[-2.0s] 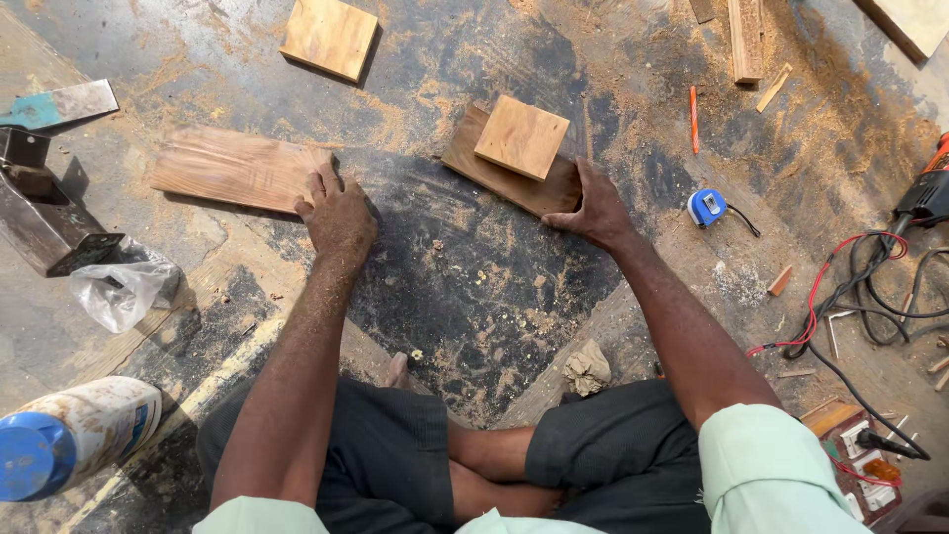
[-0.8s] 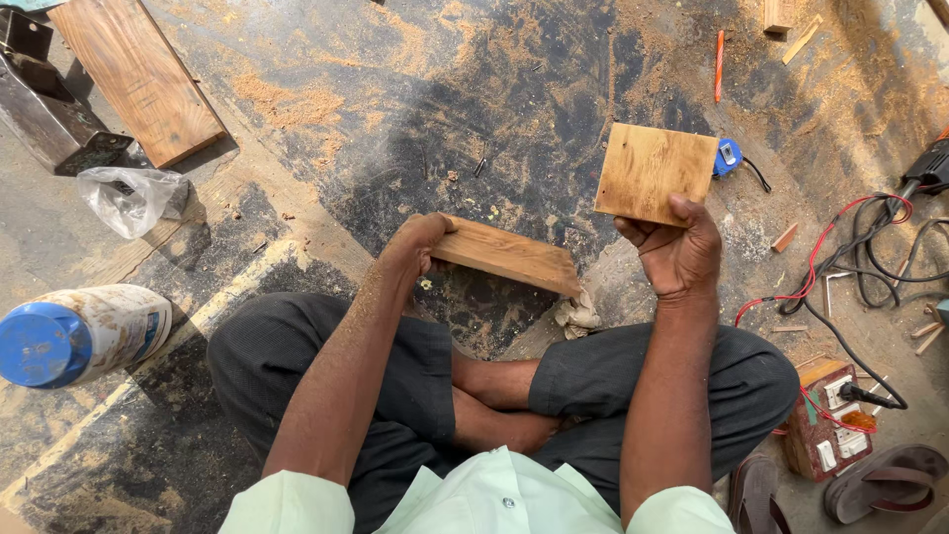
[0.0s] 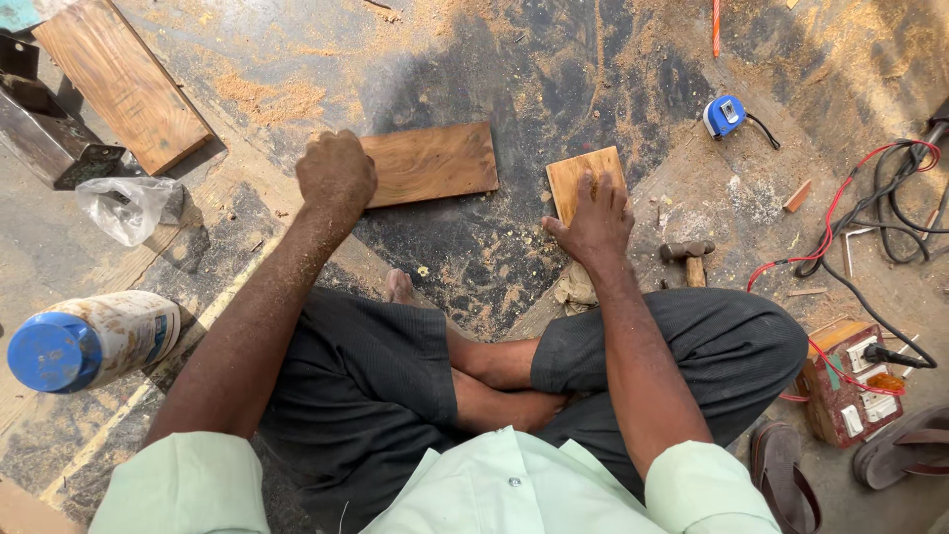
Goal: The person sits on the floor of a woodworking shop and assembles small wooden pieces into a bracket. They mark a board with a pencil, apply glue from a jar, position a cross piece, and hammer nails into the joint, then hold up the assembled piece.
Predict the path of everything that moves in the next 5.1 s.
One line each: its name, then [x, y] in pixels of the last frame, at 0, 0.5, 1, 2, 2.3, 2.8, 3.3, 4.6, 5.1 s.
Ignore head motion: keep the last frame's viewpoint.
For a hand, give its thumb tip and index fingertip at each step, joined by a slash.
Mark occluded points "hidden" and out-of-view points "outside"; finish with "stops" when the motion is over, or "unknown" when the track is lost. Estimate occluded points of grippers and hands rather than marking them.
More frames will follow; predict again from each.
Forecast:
dark brown wooden board: [420, 165] [391, 159] stops
blue tape measure: [724, 114] [724, 114] [724, 114] [409, 196] [367, 172] [326, 173] [386, 150] hidden hidden
orange pencil: [716, 25] [716, 25] [716, 25] [464, 169] [522, 122] [569, 160] [538, 170] [467, 131] [470, 131]
left hand: [368, 162]/[347, 162] [591, 303]/[586, 283] [457, 241]/[453, 222] [439, 187]/[441, 167] [394, 178]/[381, 188] [366, 154]/[365, 148] [409, 153]/[404, 147] [435, 141]/[434, 136] [438, 141]/[435, 136]
right hand: [554, 215]/[591, 170] [809, 189]/[818, 169] [665, 37]/[691, 19] [438, 205]/[443, 188] [480, 152]/[490, 147] [572, 139]/[544, 165] [546, 149]/[522, 180] [461, 139]/[455, 131] [460, 140]/[456, 135]

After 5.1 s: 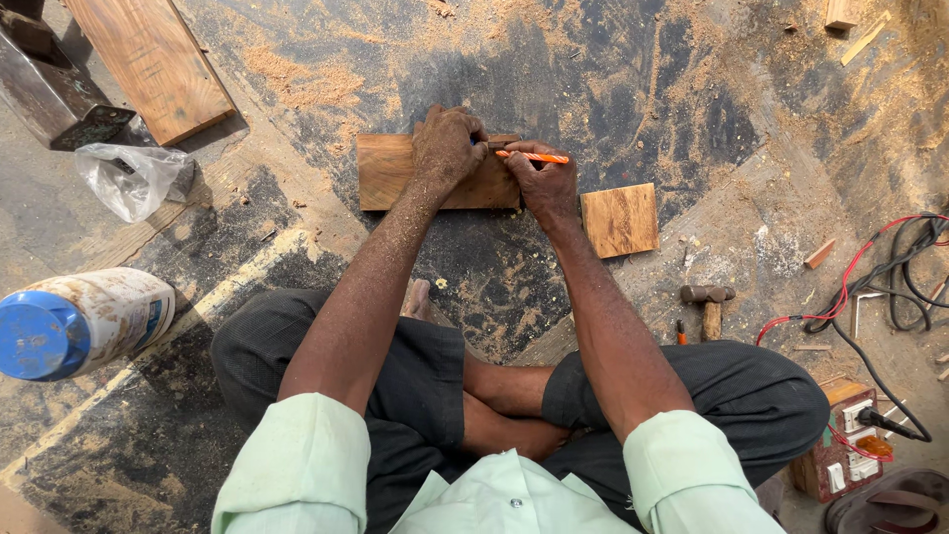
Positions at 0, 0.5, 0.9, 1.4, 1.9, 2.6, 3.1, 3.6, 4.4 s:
blue tape measure: hidden [452, 190] hidden hidden hidden [517, 301] stops
orange pencil: [532, 156] [599, 196] [542, 208] [535, 204] [536, 204] [562, 238] stops
wooden-handled hammer: [710, 313] [710, 313] [710, 313] [710, 313] [710, 313] [710, 313] [721, 290] [738, 289] [715, 261]
left hand: [483, 150]/[481, 144] [477, 163]/[476, 160] [480, 183]/[480, 175] [473, 184]/[471, 176] [477, 185]/[475, 177] [528, 257]/[512, 236] [163, 133]/[157, 128] [163, 166]/[173, 167] [137, 152]/[139, 153]
right hand: [511, 155]/[506, 149] [576, 179]/[572, 171] [515, 197]/[508, 190] [511, 192]/[505, 183] [509, 191]/[505, 181] [552, 232]/[581, 232] [726, 292]/[738, 288] [745, 304]/[759, 296] [650, 235]/[669, 203]

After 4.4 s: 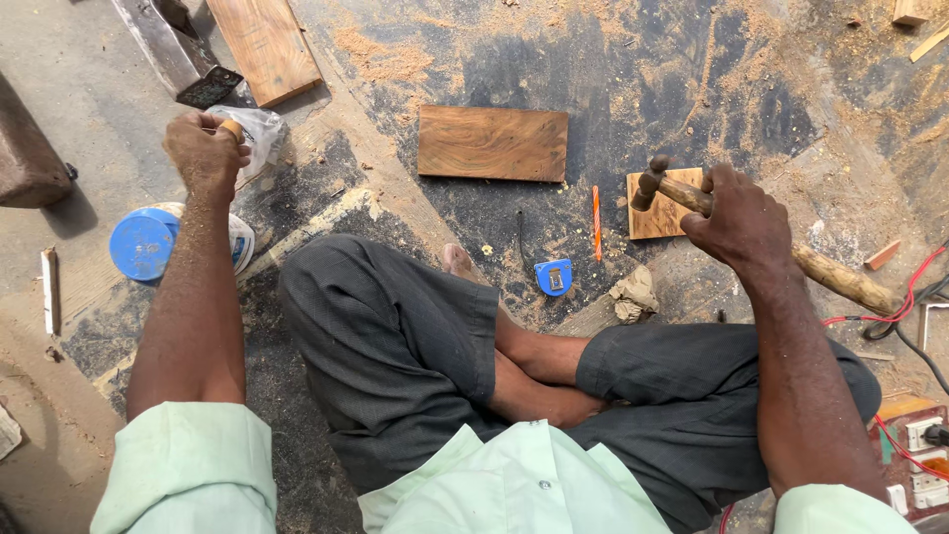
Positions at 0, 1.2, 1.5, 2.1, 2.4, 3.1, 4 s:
wooden-handled hammer: [756, 237] [758, 237] [745, 248] [686, 222] [679, 220] [646, 178] [597, 158]
left hand: [227, 121]/[229, 121] [203, 86]/[203, 75] [220, 75]/[219, 64] [532, 115]/[536, 108] [537, 131]/[540, 127] stops
right hand: [692, 223]/[712, 192] [698, 216]/[714, 191] [697, 218]/[706, 196] [638, 204]/[650, 180] [638, 207]/[649, 182] [621, 188]/[634, 169] [580, 171]/[599, 137]

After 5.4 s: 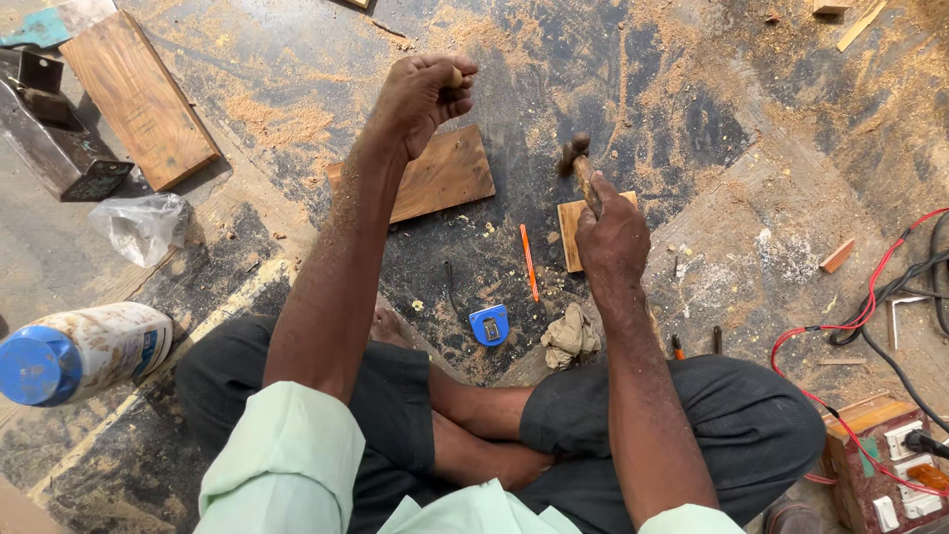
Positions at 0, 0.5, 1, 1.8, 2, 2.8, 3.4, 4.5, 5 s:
dark brown wooden board: [423, 177] [423, 177] [423, 177] [423, 177] [423, 177] [423, 177] [418, 171] [405, 185] [405, 185]
square wooden block with dark grain: [592, 228] [592, 228] [592, 228] [592, 228] [592, 228] [592, 228] [592, 228] [511, 273] [513, 253]
wooden-handled hammer: [598, 205] [595, 207] [572, 214] [560, 216] [545, 214] [530, 217] [703, 187] [704, 240] [704, 240]
left hand: [464, 74]/[470, 74] [456, 169]/[456, 157] [470, 178]/[470, 171] [468, 177]/[471, 172] [465, 176]/[471, 172] [450, 171]/[460, 130] [444, 209]/[435, 126] [474, 243]/[491, 215] [459, 223]/[481, 202]
right hand: [587, 210]/[601, 175] [580, 210]/[595, 174] [553, 223]/[571, 183] [540, 227]/[555, 189] [527, 226]/[540, 188] [520, 224]/[526, 188] [680, 186]/[710, 162] [550, 278]/[533, 286] [553, 264]/[573, 218]

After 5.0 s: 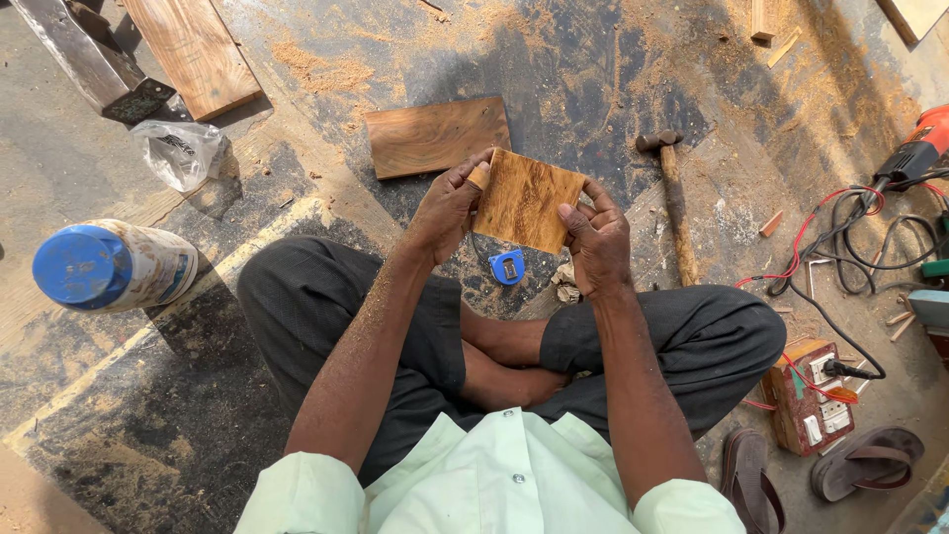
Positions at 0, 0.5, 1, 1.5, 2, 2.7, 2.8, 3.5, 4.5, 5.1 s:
dark brown wooden board: [437, 136] [437, 136] [437, 136] [427, 133] [434, 131] [430, 138] [430, 140] [425, 146] [430, 138] [457, 111]
square wooden block with dark grain: [528, 202] [544, 212] [511, 172] [500, 109] [506, 108] [501, 120] [497, 122] [485, 124] [495, 107] [408, 116]
left hand: [486, 171]/[499, 160] [525, 230]/[535, 189] [501, 195]/[513, 165] [487, 162]/[463, 71] [495, 166]/[480, 63] [493, 182]/[477, 71] [505, 179]/[474, 69] [477, 189]/[467, 79] [503, 161]/[478, 54] [366, 133]/[388, 124]
right hand: [565, 208]/[576, 177] [557, 226]/[557, 191] [490, 238]/[537, 185] [497, 133]/[506, 143] [501, 132]/[511, 134] [517, 190]/[535, 163] [498, 175]/[509, 158] [485, 126]/[519, 107] [481, 121]/[511, 109] [427, 158]/[420, 130]

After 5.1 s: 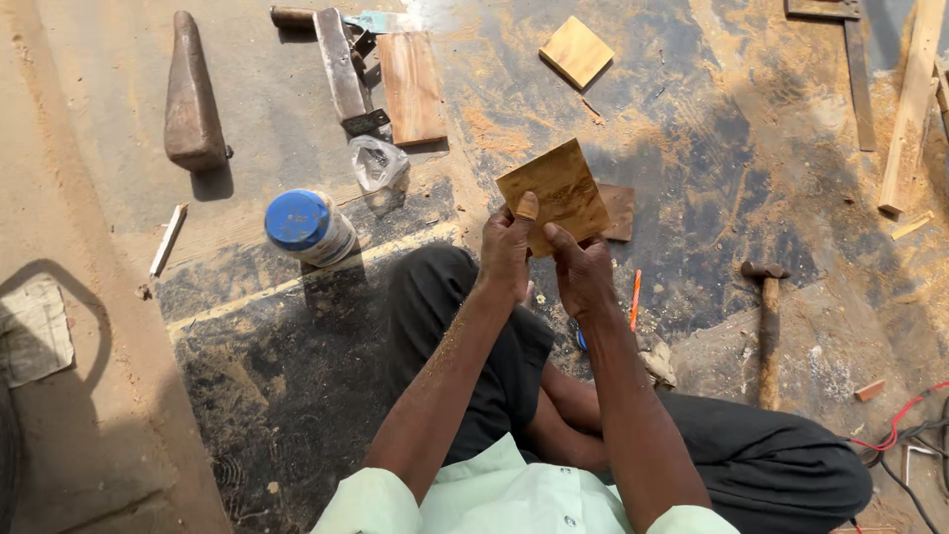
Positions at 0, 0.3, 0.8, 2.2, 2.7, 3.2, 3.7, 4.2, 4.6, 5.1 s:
square wooden block with dark grain: [555, 194] [271, 214] [308, 268] [296, 194] [299, 200] [324, 180] [324, 191] [468, 113] [491, 130] [505, 129]
blue jar lid: [297, 220] [297, 220] [311, 216] [536, 57] [464, 55] stops
glue applicator stick: hidden hidden hidden [359, 193] [353, 195] [388, 159] [454, 166] [592, 94] [550, 156] [544, 178]
left hand: [523, 198]/[536, 196] [224, 240]/[261, 217] [274, 272]/[309, 245] [263, 199]/[304, 181] [263, 197]/[303, 180] [279, 185]/[318, 175] [284, 190]/[312, 177] [451, 144]/[437, 128] [480, 153]/[465, 131] [498, 153]/[485, 130]
right hand: [561, 229]/[560, 207] [416, 233]/[417, 195] [340, 253]/[326, 219] [346, 207]/[341, 197] [357, 197]/[357, 188] [417, 143]/[410, 138] [499, 161]/[494, 155] [651, 172]/[659, 151] [616, 227]/[612, 207] [591, 257]/[601, 238]

